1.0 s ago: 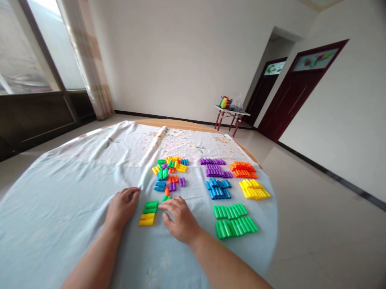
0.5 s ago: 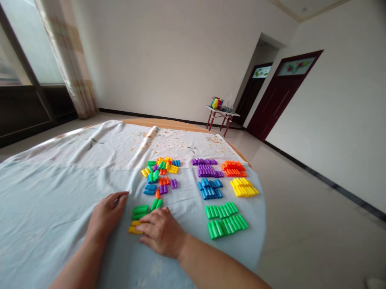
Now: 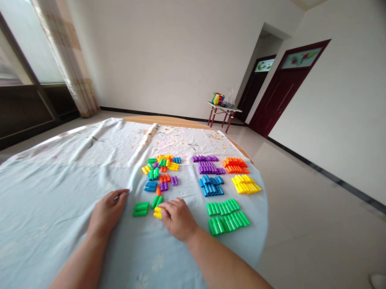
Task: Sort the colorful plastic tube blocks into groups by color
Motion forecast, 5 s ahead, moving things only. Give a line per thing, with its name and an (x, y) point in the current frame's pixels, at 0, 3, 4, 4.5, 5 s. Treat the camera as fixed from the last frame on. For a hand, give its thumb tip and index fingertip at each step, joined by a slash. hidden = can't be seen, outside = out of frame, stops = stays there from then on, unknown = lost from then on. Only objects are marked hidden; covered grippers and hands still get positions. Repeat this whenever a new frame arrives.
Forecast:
green tube block: (157, 201) (157, 201) (155, 204) (158, 207) (160, 211)
right hand: (162, 212)/(157, 211) (237, 175)/(232, 171) (163, 215)/(155, 204) (160, 216)/(158, 205) (161, 219)/(158, 208)

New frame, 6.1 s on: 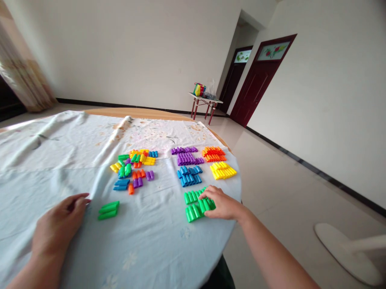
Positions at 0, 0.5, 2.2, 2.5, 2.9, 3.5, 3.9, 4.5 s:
green tube block: (109, 210) (109, 210) (123, 210) (125, 210) (135, 208) (184, 187) (191, 190) (191, 195)
left hand: (85, 199)/(87, 197) (85, 199)/(87, 198) (72, 200)/(77, 196) unknown
right hand: (208, 213)/(199, 200) (200, 214)/(194, 196) (120, 219)/(118, 205) (118, 222)/(121, 203) (131, 220)/(128, 202) (186, 195)/(179, 181) (194, 196)/(185, 184) (194, 202)/(187, 191)

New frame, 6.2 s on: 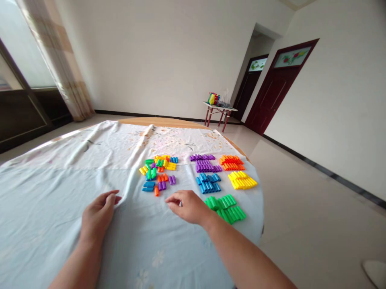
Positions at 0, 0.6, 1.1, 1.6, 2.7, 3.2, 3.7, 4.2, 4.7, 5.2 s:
pile of mixed-color tube blocks: (159, 170) (159, 170) (157, 175) (160, 200) (164, 205) stops
yellow and green tube blocks: (145, 168) (145, 168) (145, 168) (145, 168) (146, 182) (140, 194) (149, 191) stops
green tube block: hidden (150, 175) (150, 175) (145, 208) (144, 208) (144, 208) (144, 208) (161, 200) (166, 203) (168, 200)
purple tube block: (162, 185) (162, 185) (162, 185) (170, 227) (176, 235) stops
purple tube block: hidden hidden (148, 165) (149, 198) (159, 208) stops
orange tube blocks: (163, 178) (163, 178) (163, 178) (168, 211) (175, 217) stops
right hand: (170, 204)/(165, 202) (160, 171)/(161, 168) (146, 162)/(155, 158) (149, 195)/(152, 185) (143, 177)/(144, 170) (143, 199)/(142, 191) (165, 211)/(160, 202) (163, 205)/(160, 196) (166, 209)/(163, 199) (171, 202)/(169, 191)

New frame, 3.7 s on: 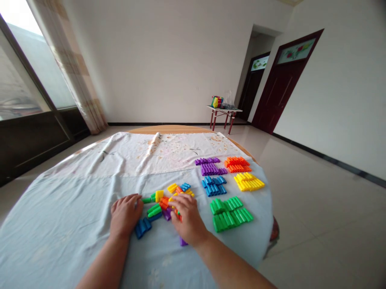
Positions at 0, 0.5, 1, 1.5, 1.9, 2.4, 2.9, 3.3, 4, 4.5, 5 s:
green tube block: (154, 210) (169, 203) (174, 206) (175, 203) (174, 204) (219, 194) (230, 201) stops
purple tube block: (183, 241) (183, 241) (183, 241) (183, 241) (183, 241) (183, 241) (183, 241) (183, 241) (183, 234) (178, 230) (178, 224)
left hand: (140, 200)/(142, 198) (145, 201)/(145, 199) (143, 200)/(144, 199) (142, 200)/(144, 199) (143, 199)/(143, 198) (142, 200)/(142, 199) (142, 199)/(142, 199) (143, 199)/(143, 199) (141, 200)/(143, 199) (142, 199)/(143, 197) (169, 212)/(168, 195)
right hand: (172, 213)/(167, 204) (170, 207)/(167, 199) (173, 211)/(170, 202) (177, 205)/(176, 194) (173, 209)/(171, 198) (220, 193)/(218, 184) (230, 201)/(228, 195) (233, 200)/(230, 197) (182, 243)/(178, 228) (174, 237)/(173, 227) (178, 231)/(172, 219)

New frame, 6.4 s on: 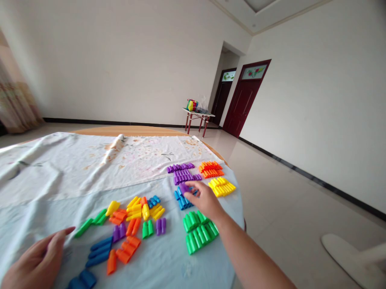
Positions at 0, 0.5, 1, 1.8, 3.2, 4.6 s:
purple tube block: (186, 189) (194, 176) stops
purple tube block: (119, 232) (119, 232) (119, 232) (112, 239) (131, 245) (200, 175)
right hand: (186, 195)/(185, 185) (196, 177)/(195, 174) (196, 173)/(193, 172) (123, 245)/(115, 236) (135, 252)/(128, 243) (203, 176)/(199, 173)

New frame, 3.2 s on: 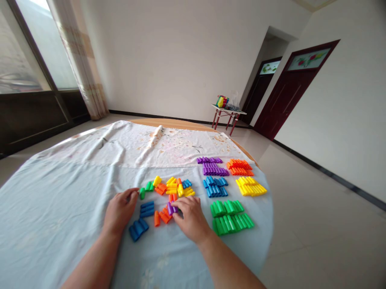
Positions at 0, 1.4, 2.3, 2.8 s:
purple tube block: (173, 208) (228, 169) stops
right hand: (174, 214)/(170, 207) (230, 171)/(227, 167) (232, 172)/(226, 167) (235, 169)/(228, 165)

